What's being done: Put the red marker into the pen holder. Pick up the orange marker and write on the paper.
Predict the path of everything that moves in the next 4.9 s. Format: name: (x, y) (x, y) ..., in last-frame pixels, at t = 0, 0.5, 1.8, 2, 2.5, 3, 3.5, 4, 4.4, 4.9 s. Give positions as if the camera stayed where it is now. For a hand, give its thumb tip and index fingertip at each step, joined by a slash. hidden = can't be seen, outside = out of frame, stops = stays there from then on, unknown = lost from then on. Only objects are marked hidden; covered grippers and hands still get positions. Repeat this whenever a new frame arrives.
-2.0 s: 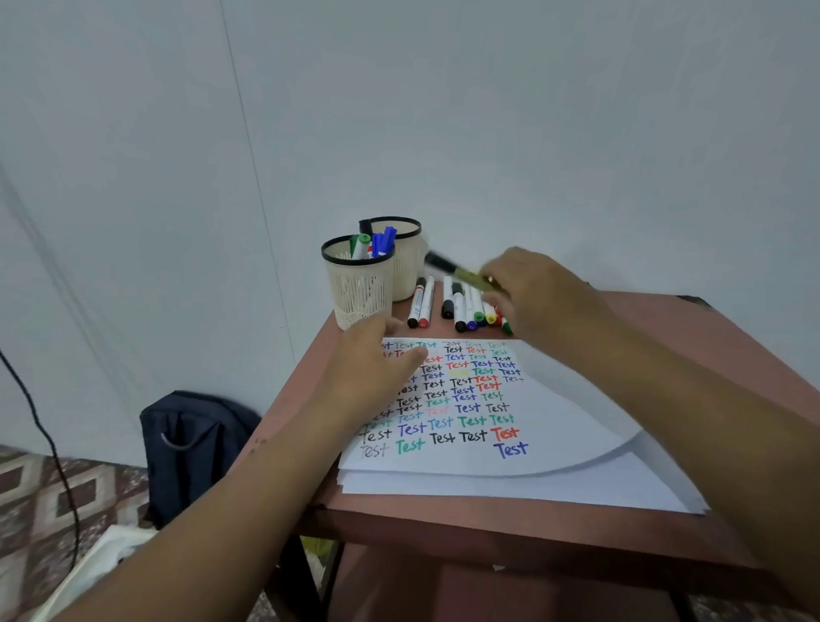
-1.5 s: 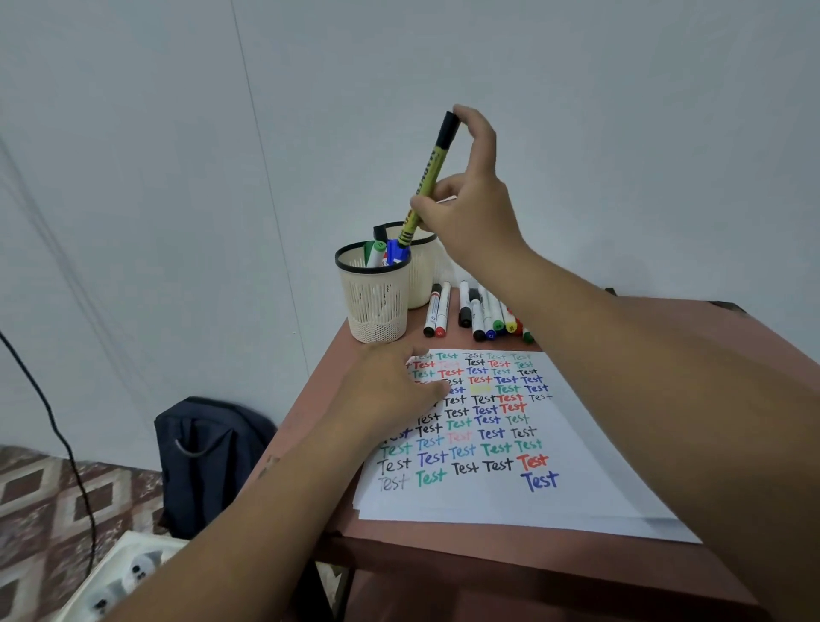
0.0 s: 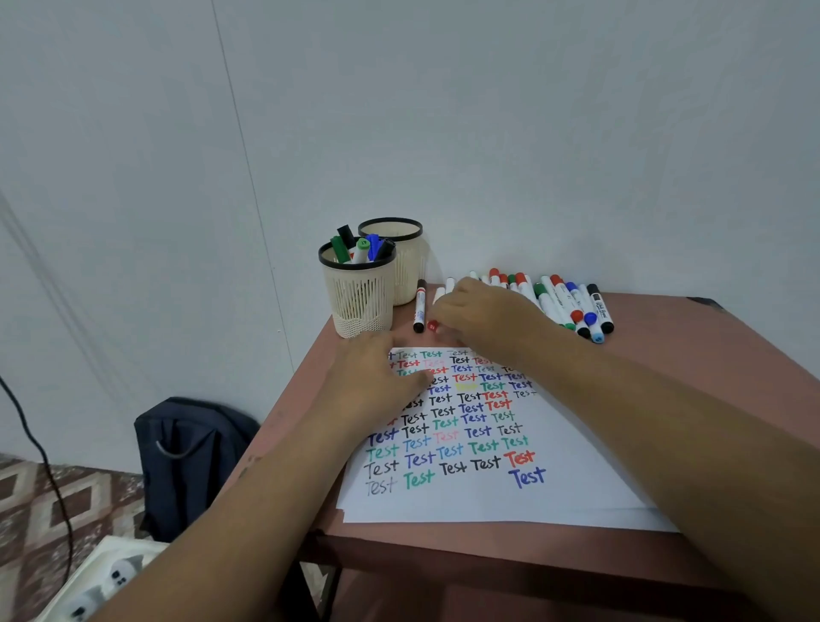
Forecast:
white marker with red end: (437, 308) (460, 308) (489, 328) (569, 311) (605, 358) (592, 359) (592, 360) (598, 357) (595, 358) (603, 356)
left hand: (432, 368)/(406, 335) (425, 345)/(423, 346) (447, 356)/(449, 326) (468, 373)/(452, 327) (464, 388)/(452, 372) stops
right hand: (447, 327)/(438, 319) (512, 280)/(509, 272) (475, 329)/(470, 328) (551, 299)/(550, 304) (532, 379)/(545, 366) (531, 384)/(547, 378) (529, 384)/(546, 377) (536, 382)/(552, 372) (535, 384)/(555, 377) (542, 381)/(557, 374)

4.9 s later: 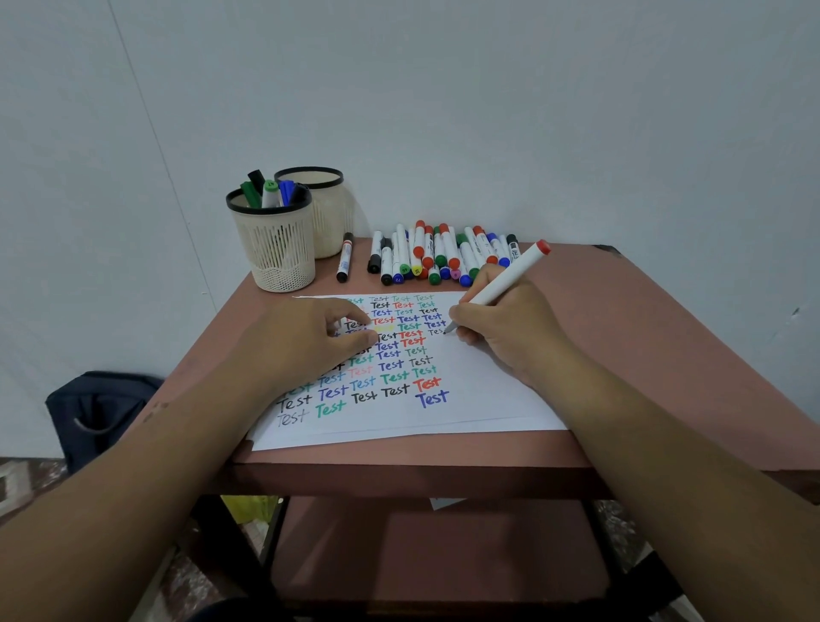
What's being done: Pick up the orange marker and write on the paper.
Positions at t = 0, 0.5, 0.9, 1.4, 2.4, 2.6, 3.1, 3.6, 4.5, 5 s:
white marker with red end: (498, 286) (496, 286) (500, 285) (502, 283) (475, 286) (462, 293) (438, 306) (432, 309) (409, 315) (481, 325)
left hand: (378, 325)/(370, 314) (377, 326)/(369, 315) (378, 326)/(369, 313) (379, 326)/(370, 316) (359, 311)/(358, 312) (364, 318)/(371, 311) (370, 326)/(387, 314) (365, 327)/(374, 322) (375, 321)/(379, 306) (396, 351)/(403, 327)
right hand: (452, 316)/(463, 308) (451, 318)/(464, 311) (457, 314)/(469, 306) (457, 316)/(472, 307) (447, 298)/(453, 282) (436, 306)/(444, 290) (415, 326)/(418, 304) (409, 325)/(410, 307) (421, 320)/(420, 302) (495, 323)/(496, 329)

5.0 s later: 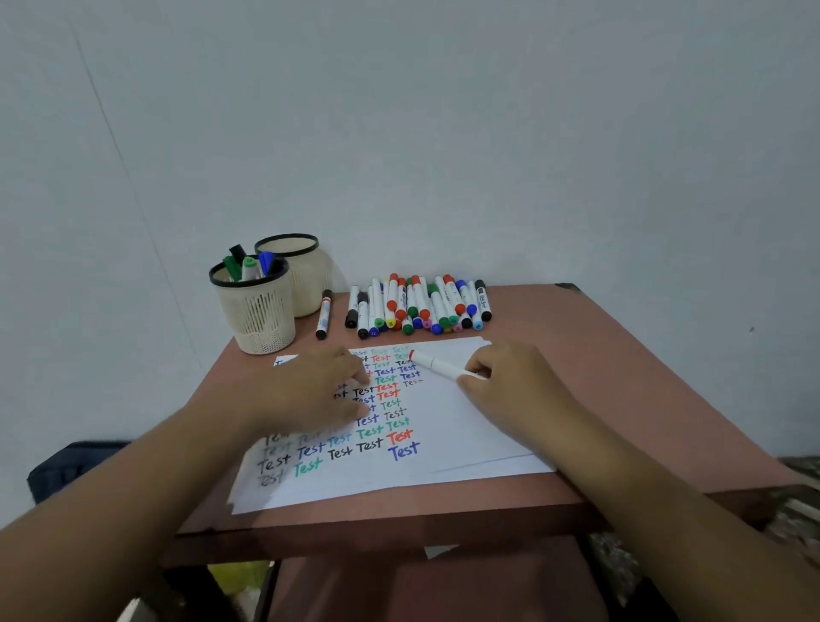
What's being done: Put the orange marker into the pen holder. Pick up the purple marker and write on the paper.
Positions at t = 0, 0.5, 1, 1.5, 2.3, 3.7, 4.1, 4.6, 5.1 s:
white marker with red end: (451, 372) (582, 373) (656, 396) (664, 403) stops
black-capped marker with red band and lettering: (324, 314) (324, 314) (324, 314) (324, 314) (323, 308) (312, 341) (439, 314) (452, 330) (448, 333)
left hand: (371, 405)/(377, 380) (524, 394)/(515, 361) (613, 415)/(593, 380) (429, 387)/(421, 354) (326, 387)/(313, 359) (295, 362)/(302, 360) (329, 388)/(325, 344) (334, 399)/(337, 372) (335, 398)/(336, 375)
right hand: (462, 370)/(464, 375) (596, 376)/(591, 384) (665, 394)/(671, 402) (540, 344)/(550, 351) (326, 334)/(312, 329) (330, 316)/(317, 322) (410, 321)/(423, 308) (419, 354)/(438, 335) (417, 356)/(433, 341)

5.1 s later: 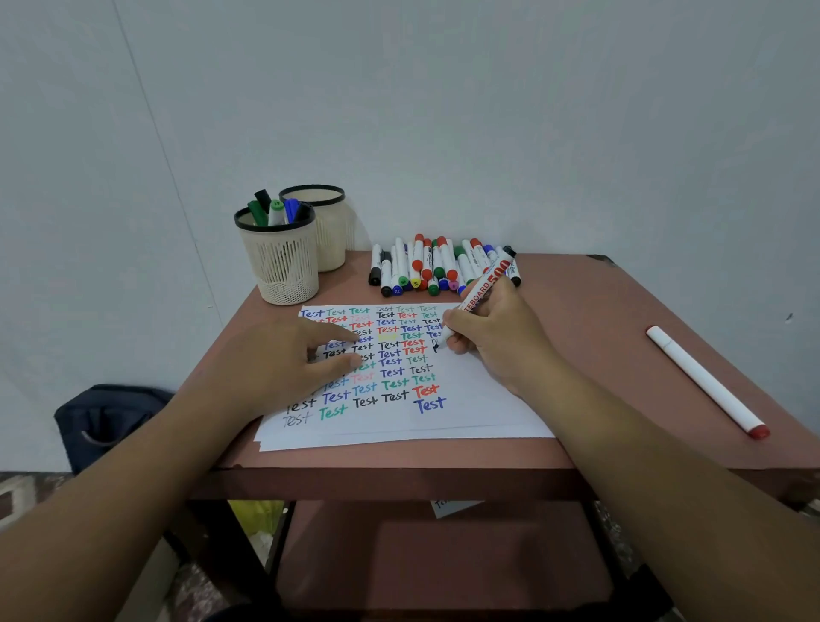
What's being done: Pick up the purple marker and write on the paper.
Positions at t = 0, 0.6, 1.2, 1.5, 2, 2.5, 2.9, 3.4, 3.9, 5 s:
black-capped marker with red band and lettering: (478, 294) (482, 291) (477, 293) (485, 290) (484, 290) (487, 290) (487, 291) (485, 283) (428, 310) (402, 331)
left hand: (361, 349)/(362, 328) (360, 349)/(360, 329) (359, 351)/(360, 330) (359, 349)/(359, 329) (359, 351)/(360, 330) (358, 350)/(359, 329) (361, 350)/(360, 330) (317, 330)/(332, 310) (331, 335)/(345, 314) (341, 333)/(356, 331)
right hand: (446, 314)/(463, 300) (450, 310)/(469, 295) (450, 317)/(461, 300) (457, 310)/(469, 295) (456, 312)/(466, 296) (459, 308)/(472, 291) (460, 310)/(471, 292) (446, 306)/(458, 289) (432, 325)/(430, 308) (410, 338)/(394, 323)

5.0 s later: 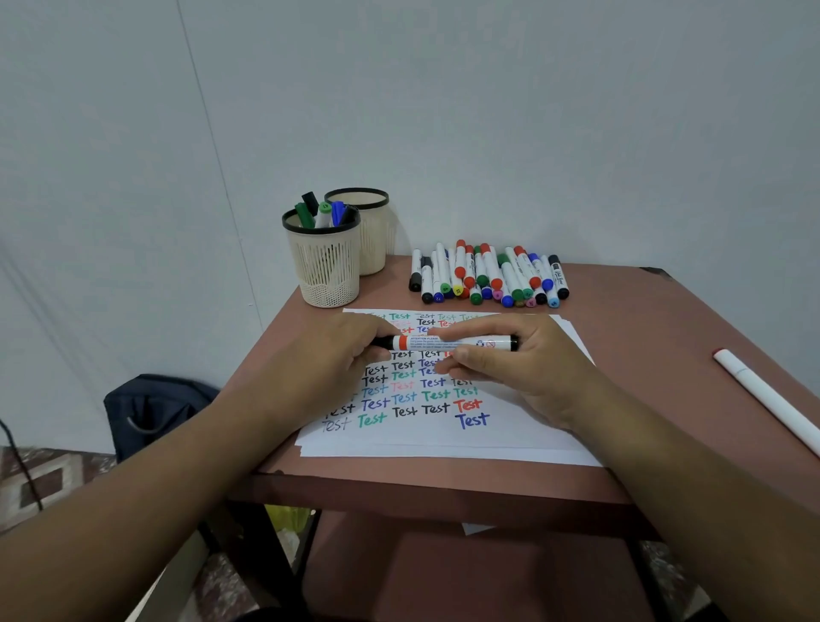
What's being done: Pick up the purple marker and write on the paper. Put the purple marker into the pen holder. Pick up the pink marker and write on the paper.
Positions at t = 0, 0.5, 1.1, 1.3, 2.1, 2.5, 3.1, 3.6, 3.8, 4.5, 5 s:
black-capped marker with red band and lettering: (448, 342) (441, 348) (406, 173) (375, 145) (306, 217) stops
white whiteboard marker with black cap: (415, 271) (415, 271) (415, 271) (415, 271) (415, 271) (415, 271) (403, 261) (413, 293) (410, 297) (428, 280) (415, 290)
left hand: (384, 341)/(399, 339) (402, 353)/(407, 314) (390, 318)/(371, 310) (393, 327)/(379, 302) (394, 326)/(378, 295) (391, 325)/(378, 304) (383, 312)/(371, 283) (388, 302)/(383, 294) (390, 303)/(381, 291) (405, 315)/(407, 288) (395, 305)/(402, 299)
right hand: (458, 351)/(441, 333) (455, 356)/(427, 312) (406, 191)/(415, 88) (372, 165)/(399, 74) (383, 192)/(367, 183) (413, 280)/(411, 277) (421, 247)/(412, 252) (467, 285)/(443, 272) (447, 303)/(422, 280) (405, 293)/(414, 273) (401, 280)/(409, 287)

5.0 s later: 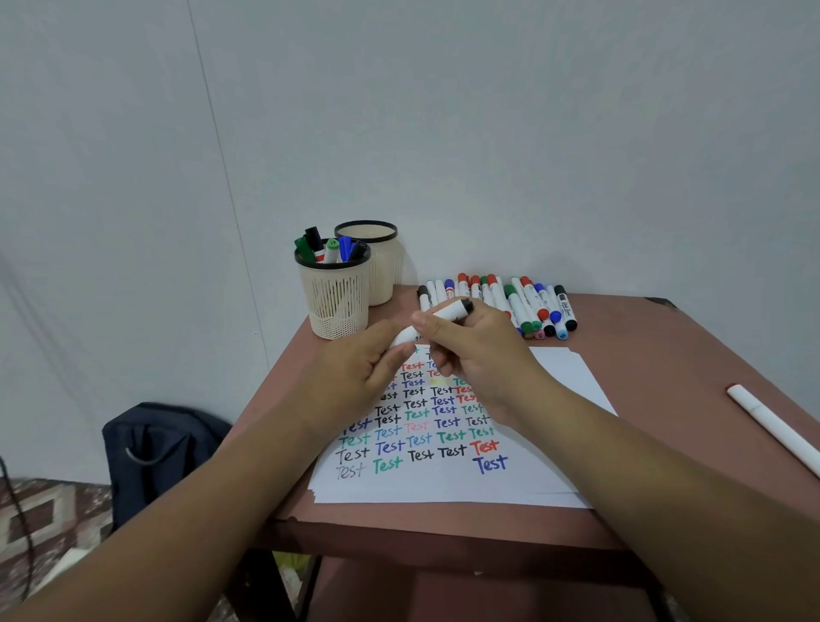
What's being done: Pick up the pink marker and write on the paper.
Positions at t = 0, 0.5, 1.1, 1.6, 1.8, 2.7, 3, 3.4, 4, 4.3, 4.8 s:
white whiteboard marker with black cap: (427, 326) (511, 327) (551, 365) (547, 368) (544, 368) (549, 370) (556, 366) (555, 368) (560, 364) (559, 364) (561, 351)
left hand: (408, 343)/(414, 335) (438, 373)/(421, 343) (438, 386)/(433, 368) (437, 388)/(431, 368) (437, 388)/(429, 368) (436, 388)/(429, 368) (436, 388)/(429, 367) (436, 389)/(428, 368) (435, 388)/(427, 367) (436, 388)/(429, 369) (391, 357)/(399, 341)
right hand: (414, 318)/(422, 323) (506, 314)/(499, 324) (502, 383)/(524, 375) (499, 384)/(517, 378) (496, 382)/(510, 378) (501, 385)/(521, 379) (508, 381)/(530, 376) (510, 385)/(534, 379) (516, 379)/(538, 373) (516, 381)/(537, 372) (511, 361)/(534, 346)

